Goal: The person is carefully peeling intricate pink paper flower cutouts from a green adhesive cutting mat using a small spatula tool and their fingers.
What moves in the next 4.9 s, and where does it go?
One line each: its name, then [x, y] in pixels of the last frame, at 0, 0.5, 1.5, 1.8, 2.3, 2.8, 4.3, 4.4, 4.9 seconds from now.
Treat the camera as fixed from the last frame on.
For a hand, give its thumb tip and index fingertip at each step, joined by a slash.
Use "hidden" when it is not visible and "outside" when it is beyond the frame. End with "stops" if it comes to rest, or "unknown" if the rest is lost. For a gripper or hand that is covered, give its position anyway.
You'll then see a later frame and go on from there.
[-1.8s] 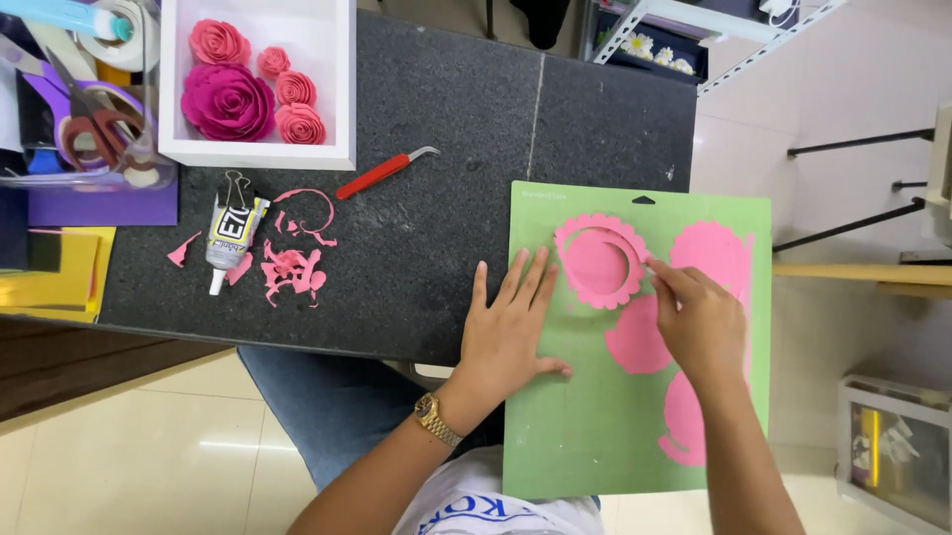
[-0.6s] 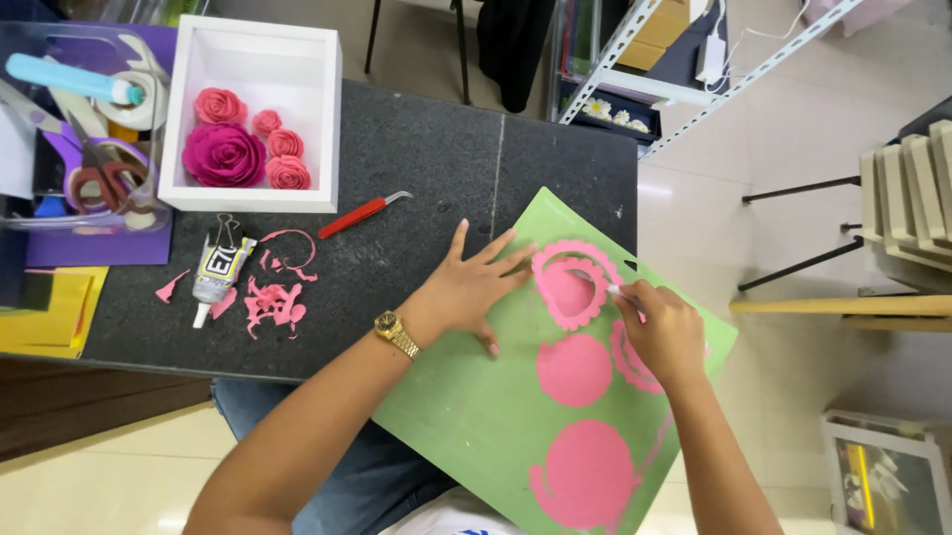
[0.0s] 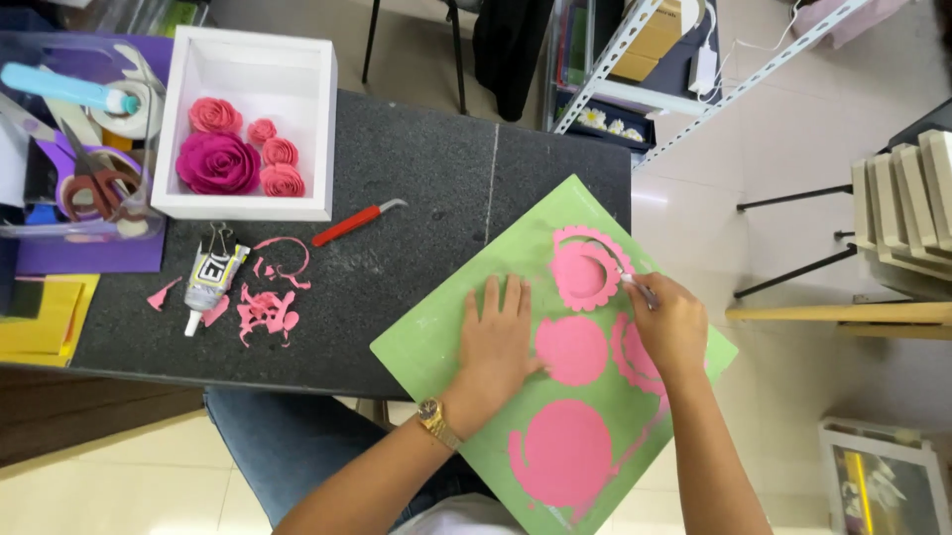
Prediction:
green cutting mat: [556, 354] [548, 352] [546, 341] stops
small white-handled spatula: [631, 281] [625, 281] [593, 278] [585, 278] [585, 270] [588, 264] [584, 269] [583, 270] [589, 280]
pink scalloped spiral paper cutout: [588, 269] [590, 266] [577, 254] [576, 252] [574, 246] [572, 242] [569, 245] [570, 244] [576, 254]
left hand: [548, 371]/[525, 290] [537, 366]/[523, 280] [541, 359]/[518, 276] [542, 358]/[516, 276] [545, 355]/[516, 276] [547, 353]/[516, 275] [546, 349]/[513, 273] [546, 348]/[512, 272] [541, 355]/[513, 276]
right hand: [627, 288]/[636, 286] [627, 292]/[630, 288] [599, 293]/[603, 295] [591, 295]/[594, 297] [593, 284]/[598, 286] [597, 279]/[602, 280] [595, 281]/[597, 283] [592, 284]/[594, 286] [599, 291]/[602, 294]

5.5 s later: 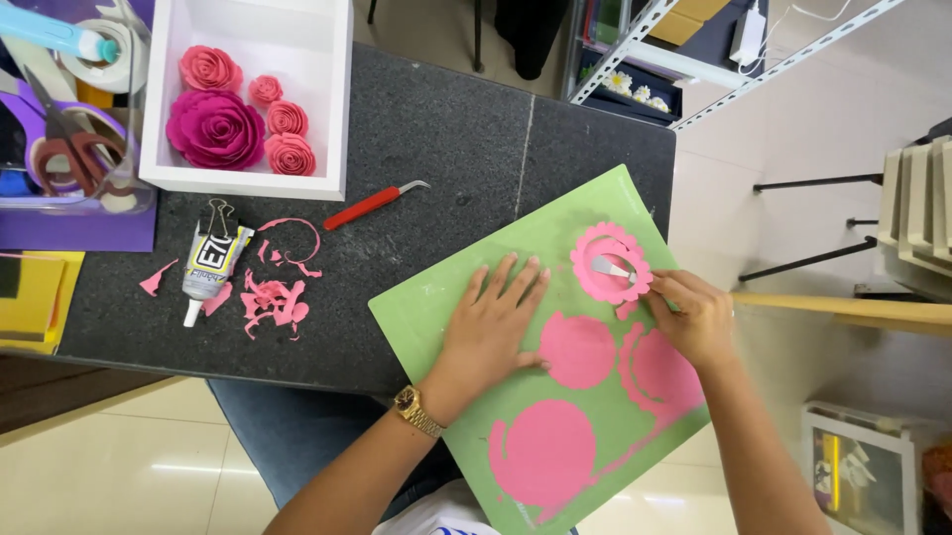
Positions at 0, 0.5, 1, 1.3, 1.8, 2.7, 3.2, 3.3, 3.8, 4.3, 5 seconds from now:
green cutting mat: [553, 351] [556, 348] [558, 348] [560, 347] [559, 345] [581, 347] stops
small white-handled spatula: [635, 278] [638, 277] [631, 279] [628, 278] [627, 274] [615, 286] [632, 287] [631, 286] [631, 287] [628, 285] [653, 284]
left hand: [544, 372]/[544, 277] [543, 372]/[546, 276] [540, 370]/[545, 274] [541, 370]/[544, 273] [545, 368]/[542, 271] [573, 368]/[554, 274] [574, 372]/[559, 277] [575, 372]/[558, 279] [578, 370]/[559, 278] [579, 371]/[558, 280] [564, 371]/[564, 275]
right hand: [648, 287]/[645, 291] [650, 285]/[646, 285] [642, 288]/[639, 294] [640, 288]/[637, 294] [639, 284]/[639, 296] [629, 303]/[626, 307] [651, 308]/[642, 313] [650, 307]/[641, 310] [647, 301]/[637, 306] [641, 301]/[634, 303] [656, 297]/[655, 295]

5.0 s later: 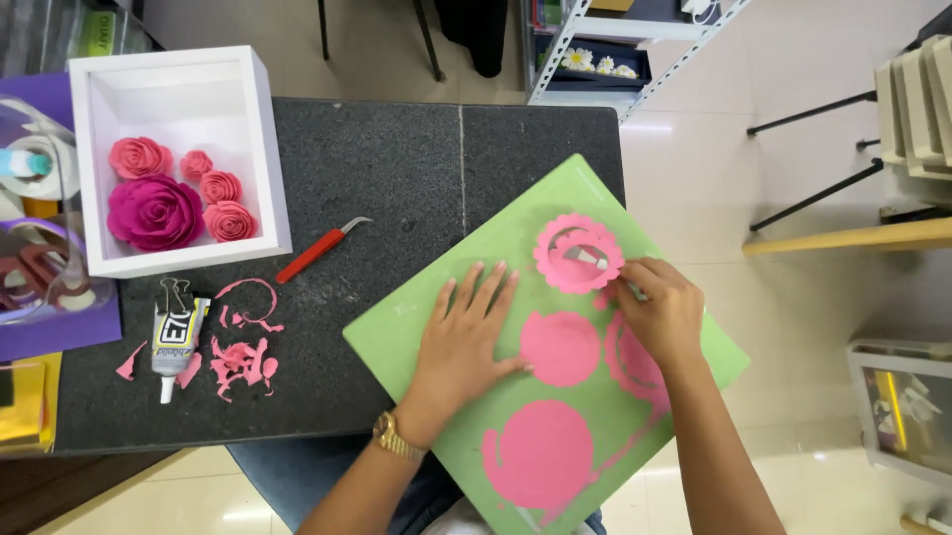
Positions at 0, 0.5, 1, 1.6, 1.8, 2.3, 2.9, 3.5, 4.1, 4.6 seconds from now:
green cutting mat: [547, 351] [548, 363] [533, 320] [543, 312] [555, 300] [560, 303] [563, 305] [592, 322] [627, 311] [604, 332]
small white-handled spatula: [610, 267] [669, 311] [664, 347] [668, 358] [668, 367] [648, 384] [627, 372] [608, 372] [617, 345] [606, 304]
pink scalloped spiral paper cutout: [577, 254] [624, 310] [621, 358] [625, 358] [624, 362] [589, 380] [575, 387] [560, 389] [561, 324] [568, 274]
left hand: [532, 373]/[513, 278] [531, 377]/[568, 282] [510, 304]/[580, 235] [563, 433]/[554, 328] [545, 418]/[559, 319] [558, 454]/[543, 333] [536, 457]/[543, 331] [502, 434]/[570, 327] [520, 396]/[504, 306] [556, 379]/[502, 282]
right hand: [617, 279]/[614, 278] [671, 317]/[675, 315] [669, 351]/[672, 349] [670, 365]/[674, 364] [671, 374]/[673, 375] [653, 391]/[656, 390] [634, 374]/[638, 380] [616, 376]/[619, 380] [623, 352]/[628, 354] [615, 316]/[622, 319]

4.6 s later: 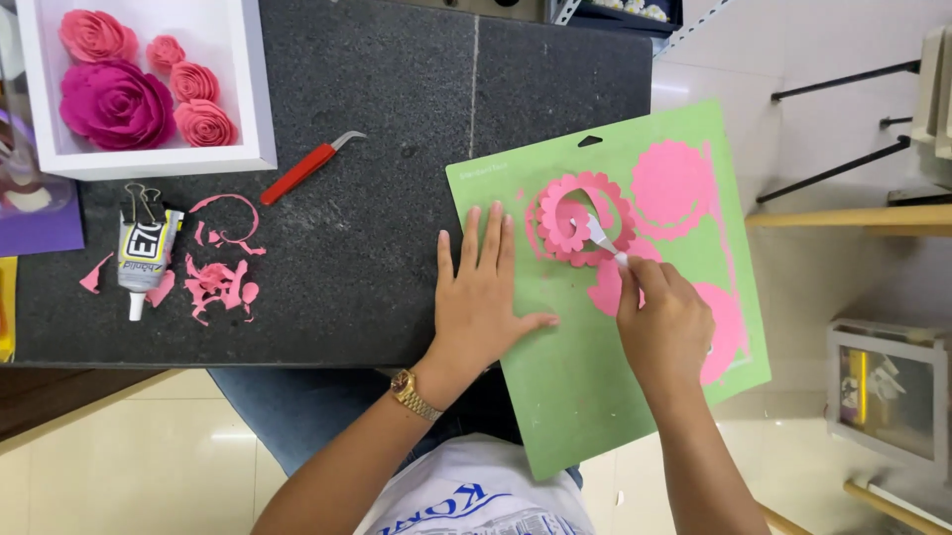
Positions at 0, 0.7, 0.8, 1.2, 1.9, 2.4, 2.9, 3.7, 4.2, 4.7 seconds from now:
green cutting mat: [613, 282] [608, 290] [606, 287] [593, 308] [564, 331] [592, 287] [579, 291] [547, 318] [556, 312] [557, 311]
small white-handled spatula: [617, 254] [614, 239] [614, 235] [617, 242] [625, 252] [703, 238] [708, 263] [709, 279] [739, 296] [726, 257]
pink scalloped spiral paper cutout: [580, 218] [576, 217] [575, 213] [577, 221] [584, 234] [675, 207] [680, 229] [635, 244] [652, 245] [646, 251]
left hand: [555, 327]/[509, 221] [543, 323]/[510, 212] [539, 320]/[509, 208] [522, 328]/[515, 204] [501, 313]/[539, 197] [595, 305]/[573, 204] [579, 306]/[583, 204] [587, 294]/[629, 225] [640, 238]/[644, 237] [621, 272]/[624, 276]
right hand: [625, 267]/[632, 270] [618, 247]/[621, 247] [616, 243]/[622, 244] [623, 251]/[625, 251] [635, 259]/[635, 261] [703, 249]/[712, 252] [706, 272]/[715, 276] [667, 282]/[662, 280] [730, 309]/[736, 291] [675, 272]/[706, 287]

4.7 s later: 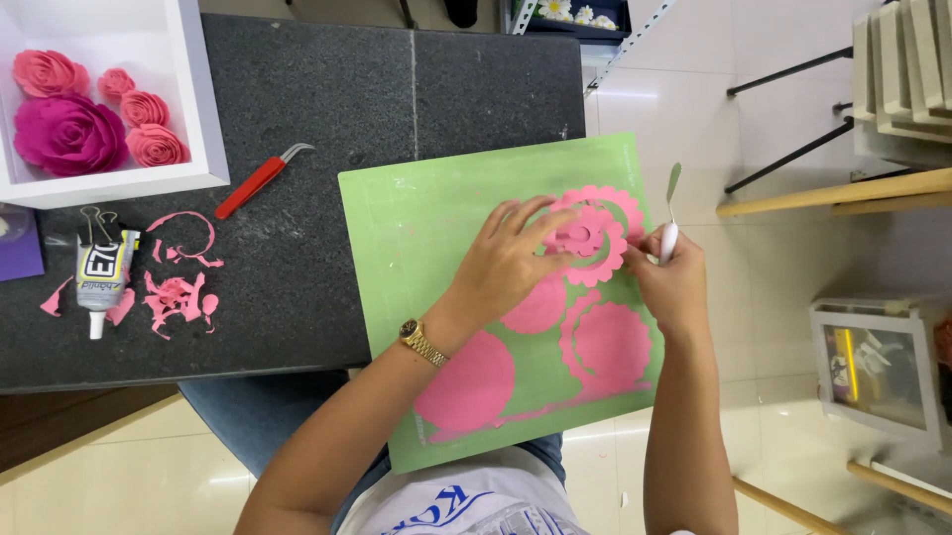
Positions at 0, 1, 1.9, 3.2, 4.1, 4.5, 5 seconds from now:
green cutting mat: [510, 297] [510, 289] [515, 287] [503, 282] [474, 284] [486, 312] [476, 312]
small white-handled spatula: [669, 235] [700, 257] [672, 230] [636, 237] [635, 267] [650, 300] [637, 306]
pink scalloped spiral paper cutout: [592, 235] [583, 223] [591, 230] [586, 229] [588, 294] [600, 320] [589, 328]
left hand: [566, 254]/[569, 257] [555, 232]/[535, 165] [566, 216]/[566, 209] [558, 226]/[566, 191] [568, 232]/[574, 200] [530, 380]/[507, 286] [513, 383]/[508, 274]
right hand: [626, 254]/[654, 265] [654, 255]/[676, 284] [685, 238]/[684, 225] [644, 237]/[639, 238] [644, 269]/[637, 269] [656, 306]/[651, 305] [647, 311]/[641, 310]

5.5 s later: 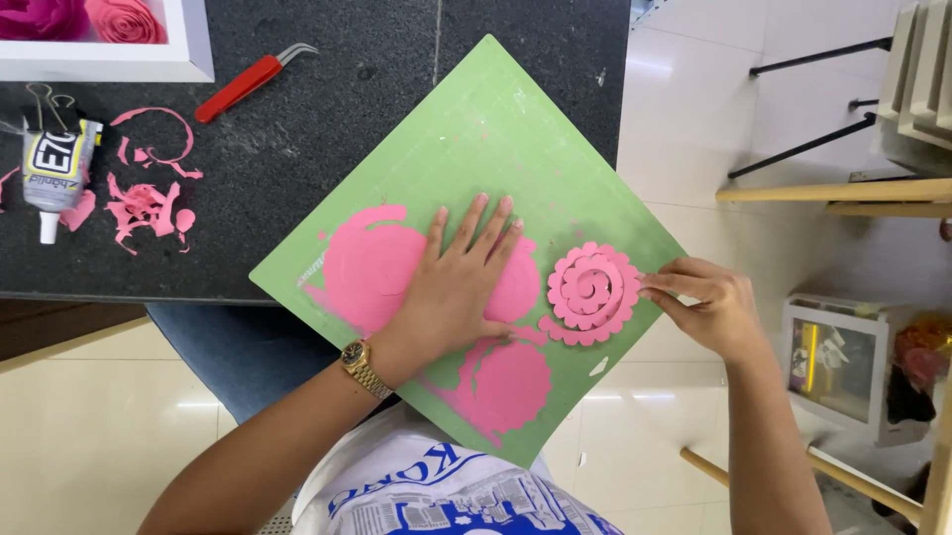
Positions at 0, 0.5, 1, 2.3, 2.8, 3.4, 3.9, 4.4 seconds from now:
small white-handled spatula: [643, 284] [642, 296] [649, 295] [650, 339] [596, 430] outside outside [501, 500]
pink scalloped spiral paper cutout: [592, 293] [588, 293] [596, 295] [511, 341] [500, 388] [459, 468] [443, 456] [476, 444]
left hand: [505, 343]/[516, 226] [505, 344]/[516, 228] [506, 343]/[515, 228] [510, 326]/[470, 353] [505, 416]/[516, 366] outside outside/[461, 517] [454, 456]/[459, 441]
right hand: [645, 291]/[643, 284] [646, 302]/[640, 295] [645, 296]/[639, 292] [631, 350]/[644, 324] [545, 392]/[561, 385] [541, 520]/[557, 521] [509, 505]/[497, 487] [465, 470]/[491, 429]

